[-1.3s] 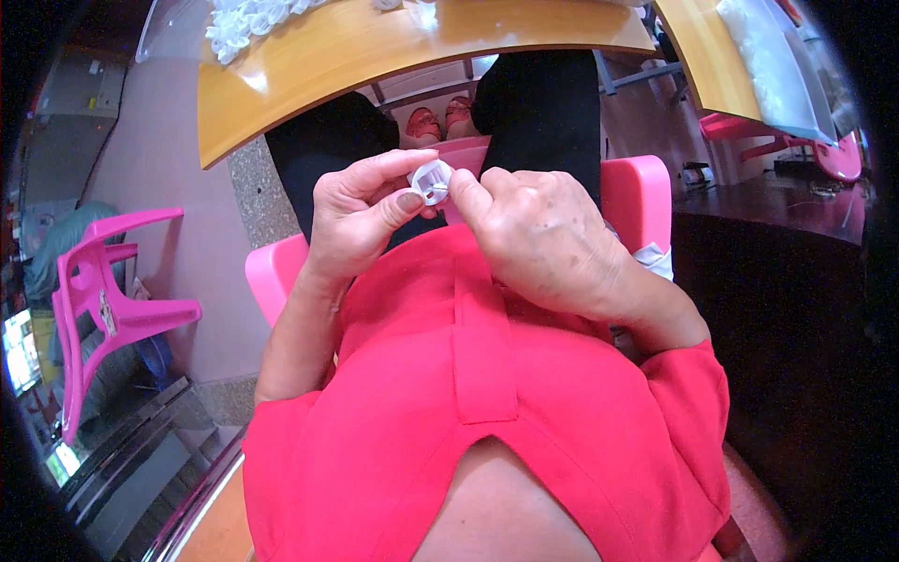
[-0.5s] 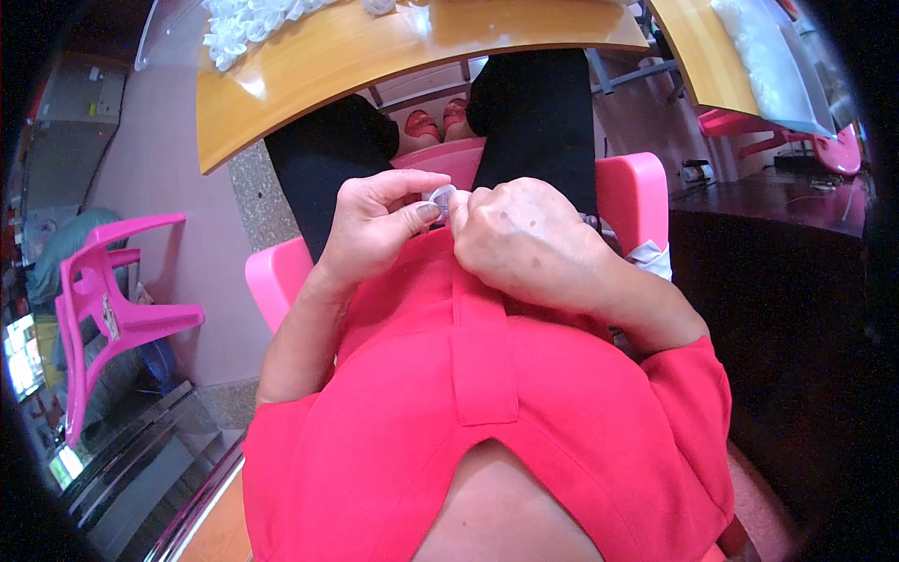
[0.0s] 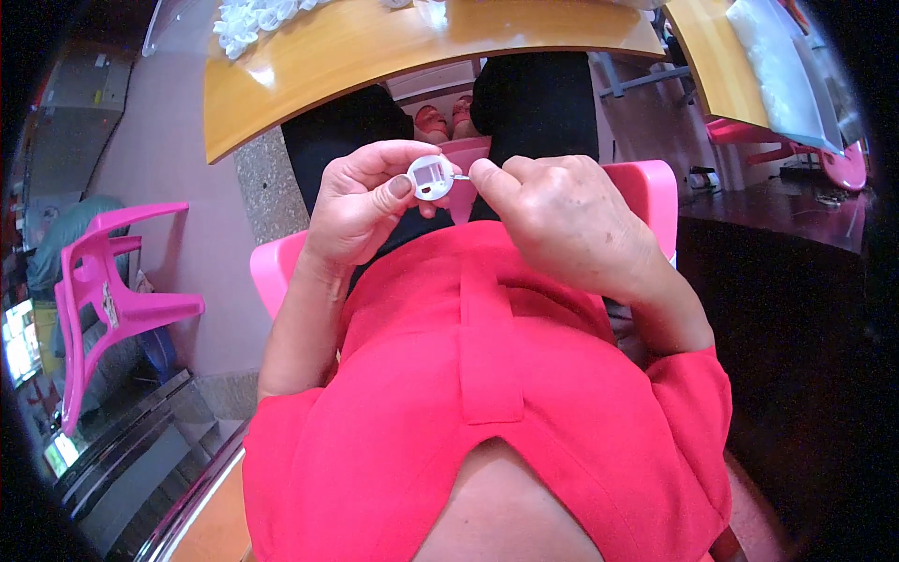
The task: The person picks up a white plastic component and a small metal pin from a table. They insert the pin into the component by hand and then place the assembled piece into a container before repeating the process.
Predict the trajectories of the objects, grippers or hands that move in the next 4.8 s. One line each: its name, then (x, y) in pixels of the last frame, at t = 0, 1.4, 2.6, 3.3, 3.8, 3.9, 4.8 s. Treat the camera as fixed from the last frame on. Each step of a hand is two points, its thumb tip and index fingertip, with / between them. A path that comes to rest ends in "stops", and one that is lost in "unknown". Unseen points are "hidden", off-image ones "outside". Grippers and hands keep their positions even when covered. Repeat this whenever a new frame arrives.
white round plastic component: hidden hidden hidden (457, 149) (414, 197) (402, 187) (398, 192)
thin metal pin tool: (461, 177) (460, 162) (462, 163) (466, 108) (450, 162) (430, 198) (420, 196)
left hand: (409, 179)/(436, 149) (418, 179)/(438, 150) outside (436, 137)/(445, 127) (402, 218)/(417, 154) (396, 215)/(400, 152) (396, 218)/(396, 160)
right hand: (512, 206)/(498, 181) (517, 195)/(501, 174) (509, 192)/(505, 175) (475, 146)/(475, 136) (481, 200)/(456, 169) (475, 223)/(443, 194) (464, 229)/(445, 209)

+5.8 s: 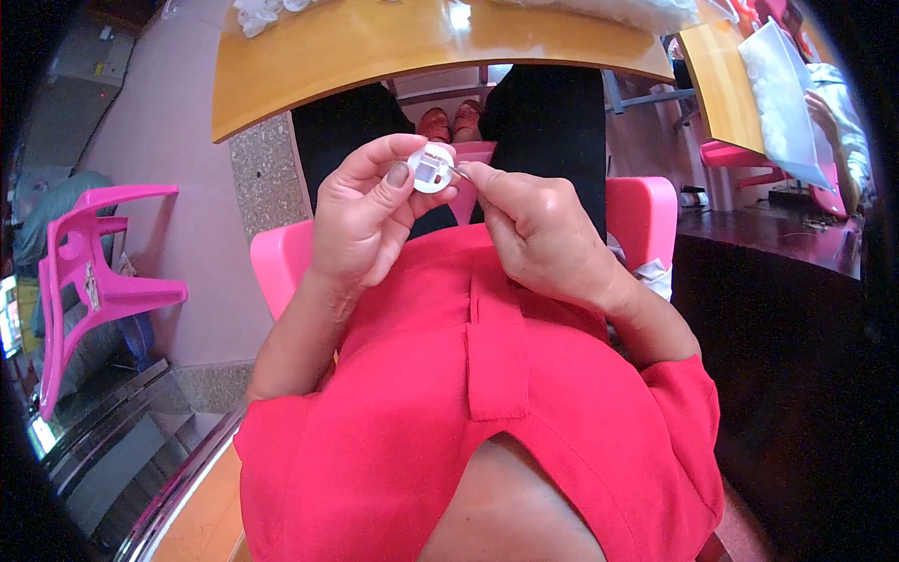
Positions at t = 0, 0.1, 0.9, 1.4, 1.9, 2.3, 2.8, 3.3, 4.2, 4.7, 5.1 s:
white round plastic component: (431, 167) (433, 169) (445, 184) (452, 196) (452, 194) (456, 194) (431, 163) (435, 169) (456, 195) (446, 183) (446, 179)
thin metal pin tool: (458, 171) (457, 173) (456, 182) (460, 193) (464, 192) (464, 191) (451, 171) (448, 177) (458, 186) stops
left hand: (401, 168)/(419, 139) (405, 170)/(424, 141) (425, 189)/(439, 156) (437, 196)/(454, 173) (430, 188)/(451, 164) (438, 191)/(453, 163) (415, 168)/(426, 132) (421, 174)/(432, 140) (449, 190)/(455, 172) (430, 182)/(442, 155) (434, 184)/(441, 152)
right hand: (490, 204)/(471, 180) (489, 206)/(472, 175) (496, 216)/(477, 186) (507, 227)/(485, 204) (505, 224)/(496, 201) (503, 220)/(486, 210) (474, 197)/(458, 208) (468, 202)/(458, 204) (488, 222)/(494, 207) (505, 224)/(495, 193) (495, 219)/(486, 209)

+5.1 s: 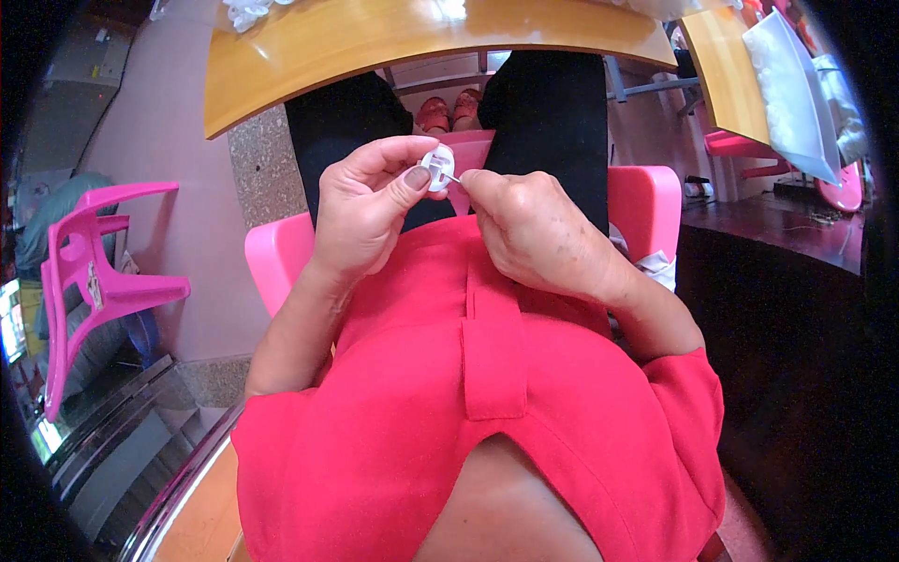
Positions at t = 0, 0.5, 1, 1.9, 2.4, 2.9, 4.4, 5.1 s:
white round plastic component: (438, 169) (439, 172) (442, 177) (442, 201) (442, 196) (439, 186) (444, 186) (457, 211)
thin metal pin tool: (452, 178) (453, 182) (451, 183) (451, 208) (448, 203) (455, 190) (465, 181) (465, 213)
left hand: (425, 174)/(433, 141) (432, 177)/(437, 147) (422, 169)/(441, 146) (427, 187)/(450, 170) (428, 187)/(450, 170) (425, 179)/(445, 159) (431, 173)/(452, 161) (452, 196)/(472, 191)
right hand: (490, 209)/(481, 199) (488, 208)/(484, 202) (495, 210)/(486, 195) (485, 226)/(492, 211) (486, 222)/(482, 194) (504, 214)/(491, 190) (513, 213)/(507, 200) (517, 226)/(508, 224)

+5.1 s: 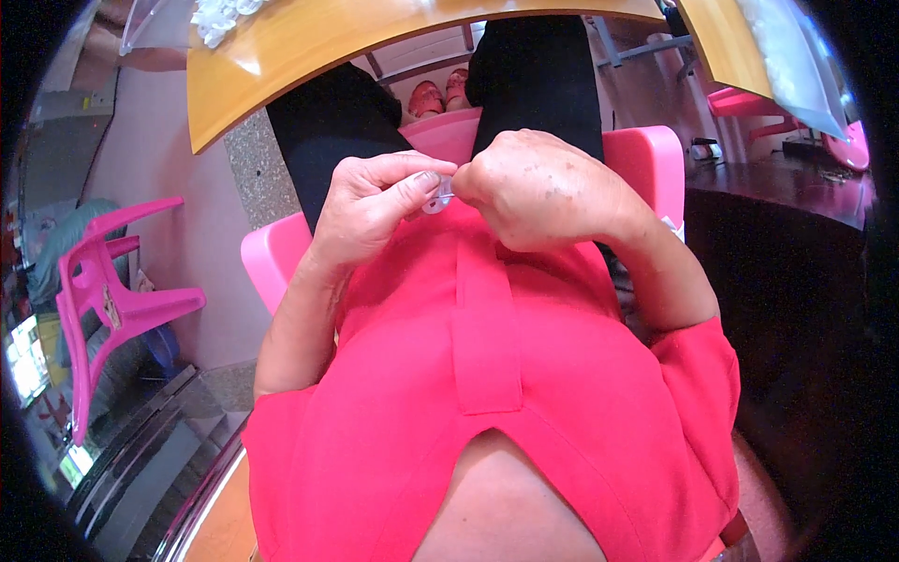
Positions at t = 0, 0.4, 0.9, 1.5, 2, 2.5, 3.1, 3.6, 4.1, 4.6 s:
white round plastic component: (437, 194) (431, 183) (434, 171) hidden hidden hidden hidden hidden hidden hidden
white round plastic component: hidden hidden outside outside hidden hidden (437, 119) (418, 147) (426, 167) (390, 151)
thin metal pin tool: (447, 195) (442, 186) (445, 158) (450, 121) (445, 128) (451, 143) (453, 82) (431, 105) (444, 119) (410, 153)
left hand: (430, 179)/(451, 171) (422, 169)/(442, 158) (423, 157)/(442, 147) unknown
right hand: (503, 202)/(493, 201) (495, 198)/(488, 193) (491, 199)/(480, 183) (499, 146)/(499, 137) (486, 152)/(489, 142) (490, 165)/(492, 155) (445, 121)/(435, 111) (425, 140)/(421, 141) (439, 149)/(426, 123) (454, 184)/(421, 145)

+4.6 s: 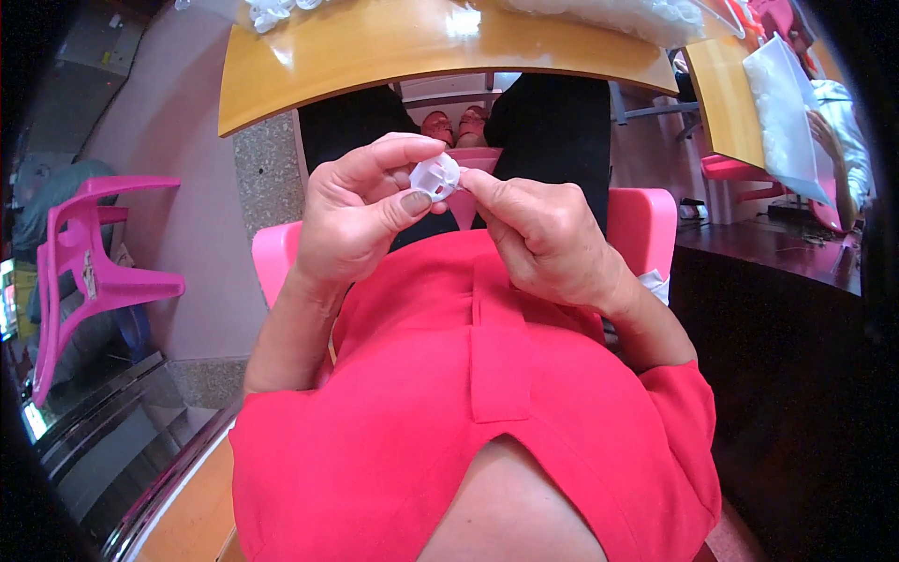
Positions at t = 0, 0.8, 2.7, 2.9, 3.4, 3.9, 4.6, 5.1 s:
white round plastic component: (435, 178) (442, 181) (456, 199) (451, 190) (456, 200) (444, 174) (445, 169) (454, 187)
thin metal pin tool: (455, 184) (461, 180) (474, 196) (469, 189) (473, 197) (470, 176) (460, 174) (463, 192)
left hand: (427, 202)/(436, 143) (437, 205)/(445, 152) (444, 196)/(463, 171) (435, 183)/(458, 160) (442, 201)/(461, 171) (437, 176)/(452, 139) (436, 180)/(446, 140) (452, 200)/(460, 161)
right hand: (488, 219)/(468, 179) (496, 210)/(467, 177) (507, 228)/(508, 216) (518, 227)/(508, 209) (505, 230)/(503, 208) (504, 201)/(479, 188) (482, 197)/(462, 198) (496, 227)/(498, 211)

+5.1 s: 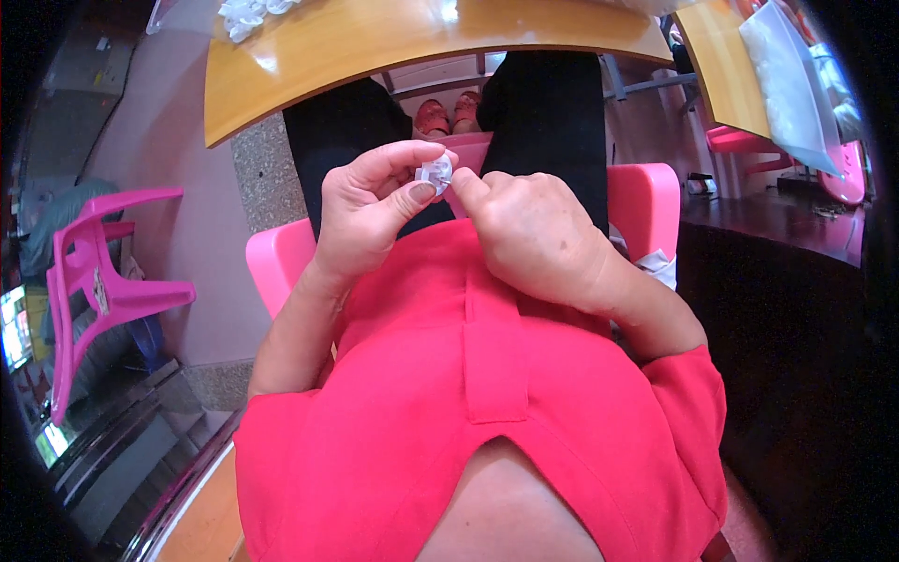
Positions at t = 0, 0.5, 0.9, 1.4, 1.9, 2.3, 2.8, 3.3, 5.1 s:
white round plastic component: (435, 176) (454, 188) (428, 176) (435, 181) (422, 166) (433, 174) (444, 182) (448, 176) (452, 204)
thin metal pin tool: (445, 180) (447, 183) (448, 187) (442, 190) (449, 168) (448, 172) (454, 183) (461, 175) (455, 210)
left hand: (431, 189)/(437, 149) (455, 196)/(462, 168) (401, 171)/(431, 140) (416, 177)/(439, 151) (396, 160)/(425, 133) (404, 173)/(430, 143) (426, 181)/(443, 155) (431, 175)/(448, 152) (444, 188)/(461, 187)
right hand: (482, 214)/(484, 197) (495, 219)/(494, 196) (504, 213)/(478, 182) (484, 214)/(473, 182) (495, 205)/(487, 181) (486, 210)/(492, 192) (477, 211)/(489, 190) (494, 204)/(491, 179) (491, 232)/(497, 217)

